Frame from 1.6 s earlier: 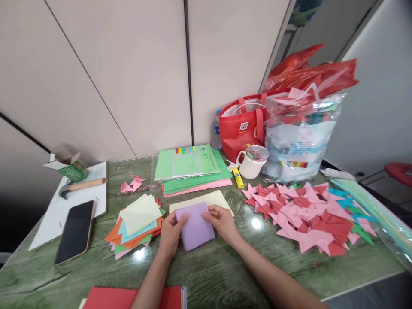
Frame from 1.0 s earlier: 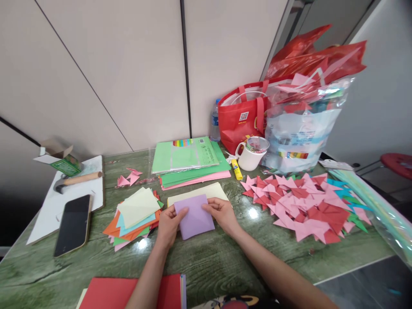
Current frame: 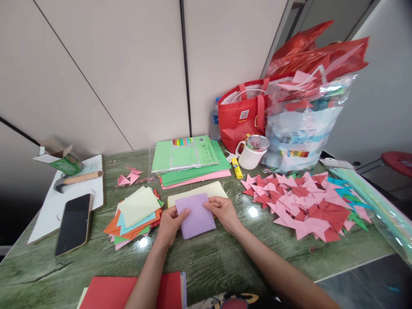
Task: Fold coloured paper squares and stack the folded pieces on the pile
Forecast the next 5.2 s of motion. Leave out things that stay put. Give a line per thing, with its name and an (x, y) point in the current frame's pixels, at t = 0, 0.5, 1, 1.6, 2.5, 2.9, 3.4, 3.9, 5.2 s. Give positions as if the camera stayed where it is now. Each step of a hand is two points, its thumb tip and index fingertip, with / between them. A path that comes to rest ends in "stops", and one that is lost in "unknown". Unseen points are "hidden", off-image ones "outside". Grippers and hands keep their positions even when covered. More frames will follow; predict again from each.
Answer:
right hand: (205, 205)/(203, 204) (204, 206)/(204, 205) (205, 206)/(203, 204) (203, 212)/(203, 207) (204, 218)/(200, 211) (204, 217)/(200, 211) (204, 215)/(201, 209) (204, 215)/(203, 210) (207, 207)/(208, 207)

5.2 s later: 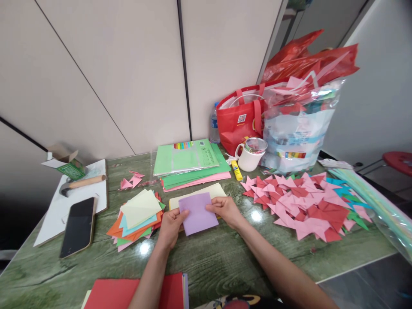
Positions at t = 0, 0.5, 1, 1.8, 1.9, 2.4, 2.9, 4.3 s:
purple paper square: (198, 213) (197, 215) (197, 217) (196, 220) (196, 220) (197, 214) (199, 210) (201, 204)
left hand: (190, 212)/(193, 210) (186, 211)/(186, 214) (184, 208)/(186, 210) (179, 208)/(181, 208) (179, 208)/(181, 209) (190, 213)/(192, 222) (188, 211)/(190, 224) (193, 213)/(200, 220)

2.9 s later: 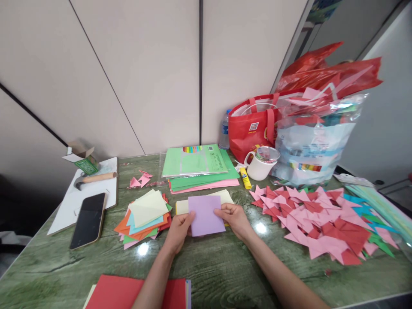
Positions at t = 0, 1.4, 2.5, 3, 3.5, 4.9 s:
purple paper square: (207, 215) (209, 209) (213, 252) (207, 247) (206, 236) (136, 202)
left hand: (196, 214)/(197, 227) (200, 216)/(207, 224) (204, 230)/(198, 242) (199, 224)/(190, 235) (197, 220)/(201, 225) (151, 210)/(152, 214)
right hand: (216, 212)/(218, 215) (219, 207)/(220, 209) (211, 224)/(208, 224) (217, 218)/(217, 221) (211, 224)/(212, 223) (205, 233)/(201, 213)

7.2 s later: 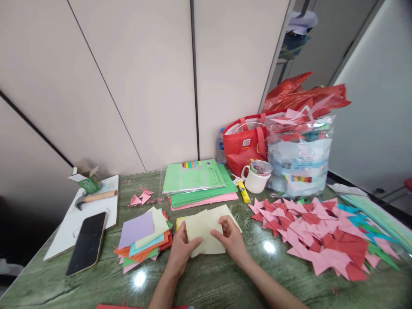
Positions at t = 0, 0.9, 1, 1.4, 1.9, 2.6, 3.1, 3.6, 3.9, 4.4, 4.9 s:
left hand: (203, 238)/(197, 219) (197, 230)/(190, 216) (197, 230)/(190, 216) (198, 231)/(193, 218) (197, 228)/(192, 218) (196, 229)/(191, 220) (197, 229)/(192, 220) (196, 229)/(192, 219) (197, 229)/(192, 219) (196, 229)/(192, 219) (199, 233)/(200, 226)

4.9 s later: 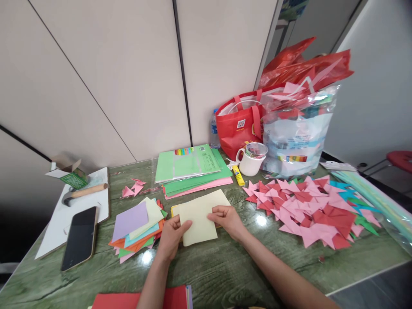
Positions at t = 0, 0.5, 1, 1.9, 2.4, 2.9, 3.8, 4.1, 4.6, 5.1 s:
pale yellow paper square: (198, 224) (200, 225) (199, 227) (198, 232) (197, 232) (198, 233) (201, 220) (202, 217) stops
right hand: (209, 217)/(211, 218) (210, 217)/(214, 219) (209, 217)/(213, 221) (206, 221)/(213, 224) (206, 221)/(211, 224) (207, 222)/(213, 224) (211, 214)/(212, 216) (212, 212)/(212, 212) (212, 210)/(214, 212) (216, 204)/(213, 197)

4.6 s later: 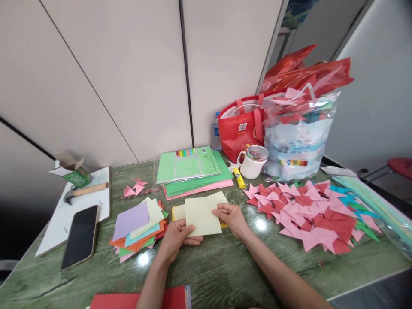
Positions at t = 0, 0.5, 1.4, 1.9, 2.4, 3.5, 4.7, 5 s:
pale yellow paper square: (203, 216) (201, 215) (199, 217) (201, 230) (203, 223) (208, 242) (139, 207) (139, 206)
pale yellow paper sheet: (218, 197) (218, 197) (218, 197) (218, 197) (218, 197) (218, 197) (200, 212) (201, 212)
left hand: (197, 226)/(199, 225) (191, 220)/(188, 206) (189, 217)/(188, 232) (192, 221)/(189, 235) (195, 223)/(198, 236) (195, 226)/(193, 238) (155, 213)/(163, 215) (161, 213)/(168, 215)
right hand: (213, 211)/(215, 213) (218, 205)/(214, 198) (211, 215)/(211, 215) (210, 222)/(207, 217) (213, 213)/(212, 203) (223, 209)/(219, 209) (206, 225)/(201, 225) (208, 225)/(204, 226)

